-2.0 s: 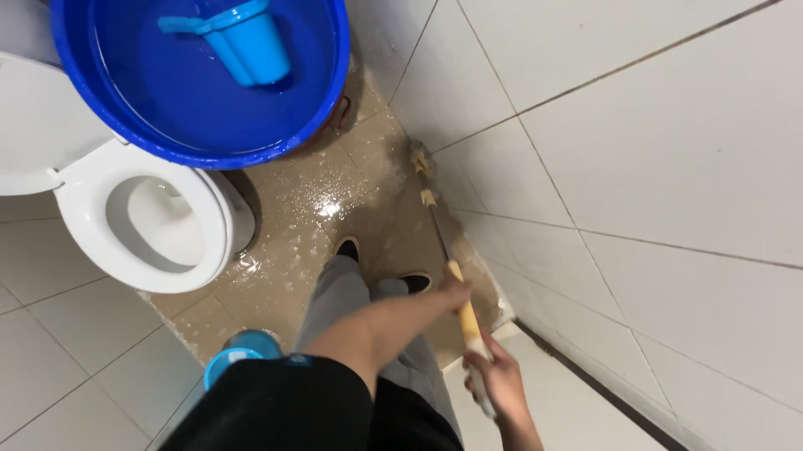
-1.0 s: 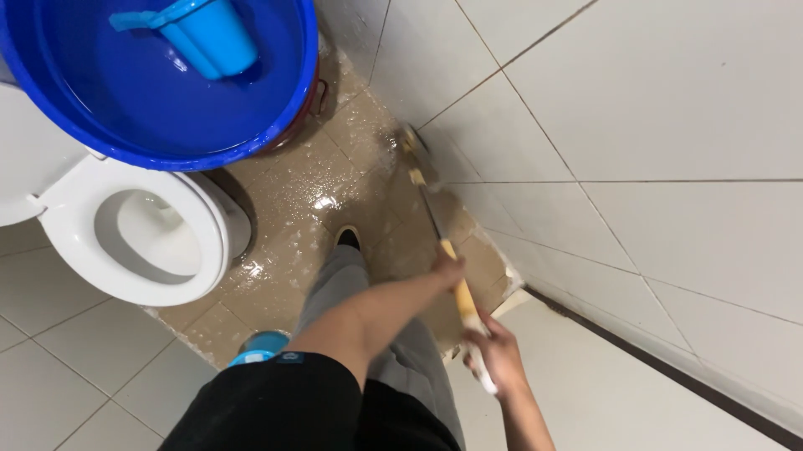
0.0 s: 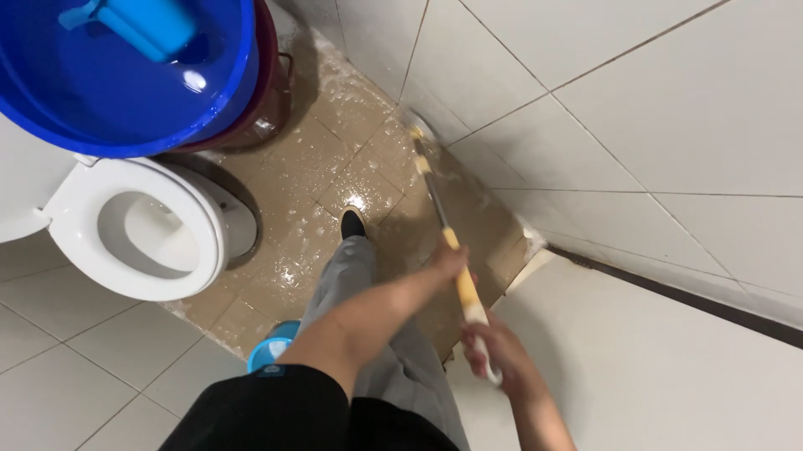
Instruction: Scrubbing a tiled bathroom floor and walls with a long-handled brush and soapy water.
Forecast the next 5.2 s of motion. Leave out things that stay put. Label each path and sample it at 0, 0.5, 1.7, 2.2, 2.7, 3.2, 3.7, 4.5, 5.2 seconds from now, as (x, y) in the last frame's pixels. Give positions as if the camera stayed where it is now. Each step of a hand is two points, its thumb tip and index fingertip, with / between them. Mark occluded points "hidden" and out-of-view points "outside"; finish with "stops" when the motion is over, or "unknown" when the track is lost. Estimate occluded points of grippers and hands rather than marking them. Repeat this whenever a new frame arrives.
long-handled scrub brush with yellow grip and round head: (445, 224) (450, 222) (436, 231) (411, 171) (432, 186) (478, 253) (461, 238) (349, 104) (321, 93)
left hand: (467, 247)/(452, 237) (471, 251)/(446, 235) (463, 266)/(433, 239) (438, 201)/(419, 185) (460, 220)/(433, 205) (498, 282)/(481, 269) (478, 267)/(465, 253) (382, 135)/(365, 128) (356, 122)/(330, 118)
right hand: (467, 325)/(463, 308) (478, 324)/(475, 298) (448, 332)/(457, 306) (432, 260)/(441, 230) (455, 272)/(459, 252) (487, 353)/(498, 324) (463, 343)/(478, 310) (362, 162)/(372, 144) (337, 134)/(344, 128)

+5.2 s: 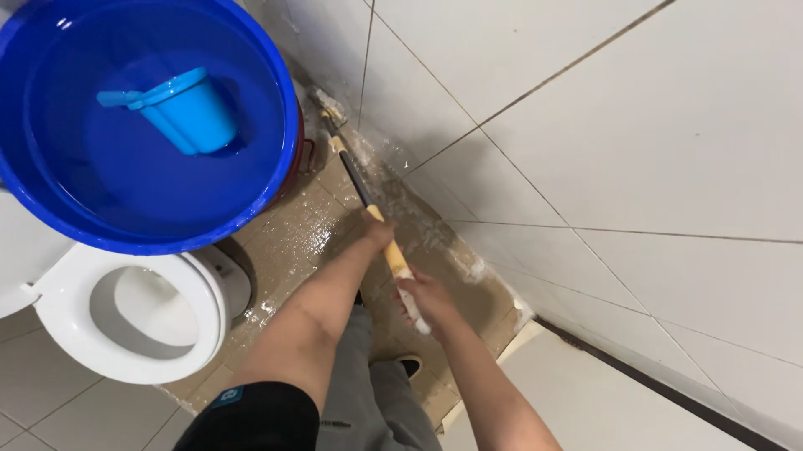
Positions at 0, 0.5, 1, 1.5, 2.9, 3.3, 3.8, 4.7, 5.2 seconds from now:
long-handled scrub brush with yellow grip and round head: (368, 203) (438, 313) (450, 307) (440, 332) (474, 411) outside (502, 440) (459, 361) (444, 392)
left hand: (395, 220)/(366, 210) (459, 348)/(445, 334) (446, 326)/(431, 310) (385, 314)/(375, 300) (422, 294)/(422, 276) (475, 354)/(475, 334) (458, 333)/(459, 313) (402, 244)/(405, 229) (417, 271)/(426, 256)
right hand: (399, 277)/(400, 259) (480, 400)/(467, 404) (470, 391)/(479, 363) (475, 415)/(482, 384) outside outside outside (420, 395)/(433, 384) (410, 403)/(411, 393)

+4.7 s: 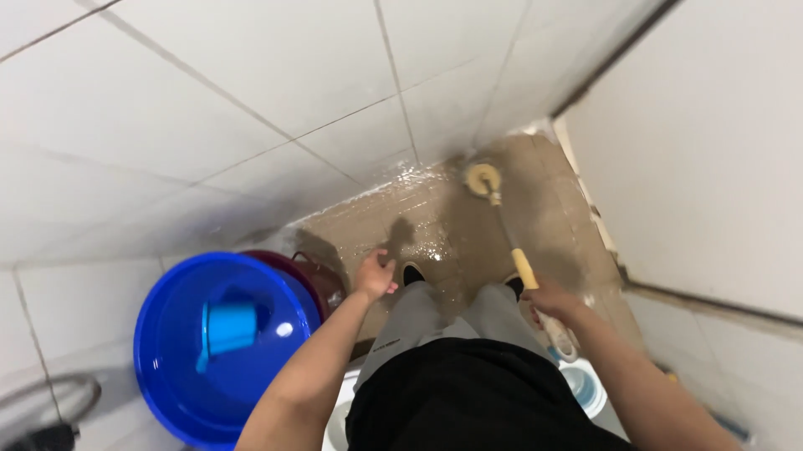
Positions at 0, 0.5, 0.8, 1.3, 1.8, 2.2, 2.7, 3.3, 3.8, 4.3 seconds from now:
long-handled scrub brush with yellow grip and round head: (514, 246) (526, 275) (616, 415) outside outside outside outside outside outside outside
left hand: (394, 261)/(386, 251) (420, 256)/(415, 241) (500, 257)/(497, 242) (561, 305)/(560, 290) (561, 292)/(561, 278) (558, 286)/(558, 274) (562, 290)/(558, 276) (556, 287)/(552, 272) (544, 287)/(542, 273) (518, 293)/(518, 281)
right hand: (525, 293)/(527, 275) (518, 310)/(514, 303) outside/(614, 445) outside outside outside outside outside outside outside

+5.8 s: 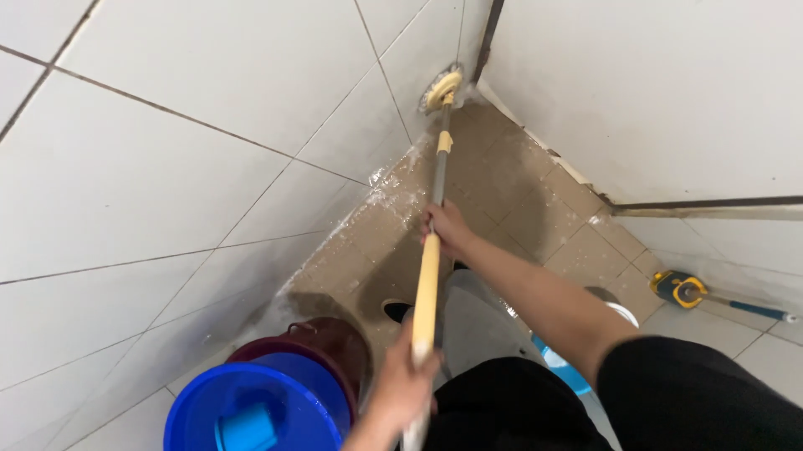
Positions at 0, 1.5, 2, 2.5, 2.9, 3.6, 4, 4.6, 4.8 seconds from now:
long-handled scrub brush with yellow grip and round head: (434, 228) (439, 160) (391, 178) (377, 164) (388, 171) (354, 195) (367, 207) (397, 197) (392, 210)
left hand: (438, 358)/(424, 315) (446, 250)/(440, 236) (352, 306)/(358, 263) (332, 287)/(336, 257) (359, 260)/(360, 236) (284, 306)/(283, 276) (320, 323)/(308, 282) (343, 328)/(329, 278) (355, 327)/(340, 286)
right hand: (427, 213)/(430, 213) (434, 152)/(436, 154) (393, 158)/(401, 153) (382, 148)/(384, 154) (391, 159)/(394, 162) (366, 173)/(366, 178) (377, 192)/(378, 198) (409, 176)/(412, 179) (399, 198)/(400, 201)

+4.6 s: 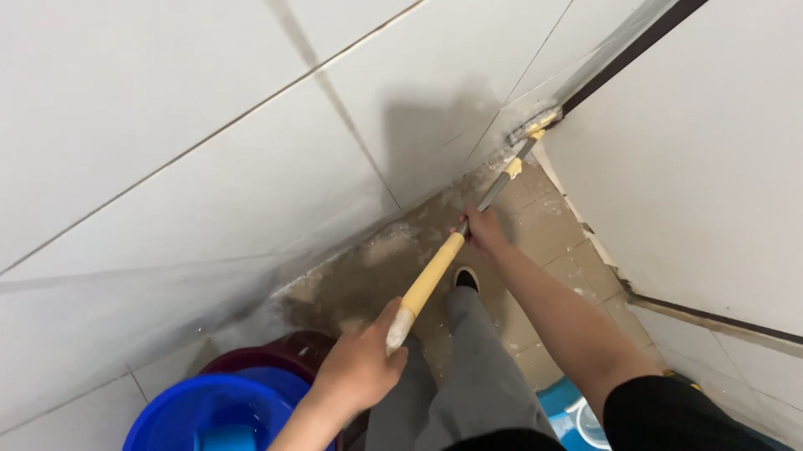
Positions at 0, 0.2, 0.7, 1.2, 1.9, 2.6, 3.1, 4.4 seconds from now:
long-handled scrub brush with yellow grip and round head: (463, 231) (445, 239) (444, 243) (409, 246) (393, 261) (417, 252) (313, 327) (371, 304)
left hand: (402, 354)/(394, 297) (404, 354)/(393, 305) (407, 363)/(395, 306) (334, 377)/(328, 319) (322, 386)/(316, 329) (334, 393)/(329, 328) outside/(229, 417) outside/(286, 399)
right hand: (464, 210)/(466, 214) (441, 226)/(440, 230) (438, 227)/(438, 229) (408, 226)/(408, 231) (389, 241)/(386, 247) (417, 228)/(417, 233) (314, 300)/(314, 308) (377, 266)/(376, 274)

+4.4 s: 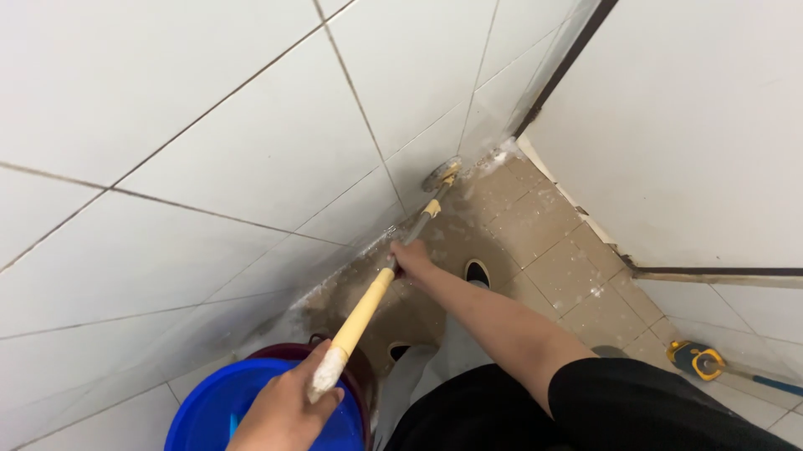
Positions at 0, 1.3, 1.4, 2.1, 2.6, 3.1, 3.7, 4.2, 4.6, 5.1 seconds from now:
long-handled scrub brush with yellow grip and round head: (391, 264) (456, 193) (456, 191) (470, 173) (401, 251) (356, 290) (306, 348) (262, 380) (385, 256) (310, 321)
left hand: (339, 394)/(328, 334) (419, 284)/(403, 250) (419, 280)/(405, 247) (454, 229)/(436, 207) (373, 340)/(356, 299) (314, 428)/(311, 392) outside outside (213, 444)/outside outside
right hand: (393, 243)/(393, 251) (456, 178)/(463, 177) (455, 178)/(460, 178) (465, 170)/(464, 173) (395, 242)/(394, 249) (365, 272)/(367, 277) (327, 311)/(334, 316) (305, 327)/(308, 332) (406, 221)/(407, 226) (331, 292)/(335, 294)

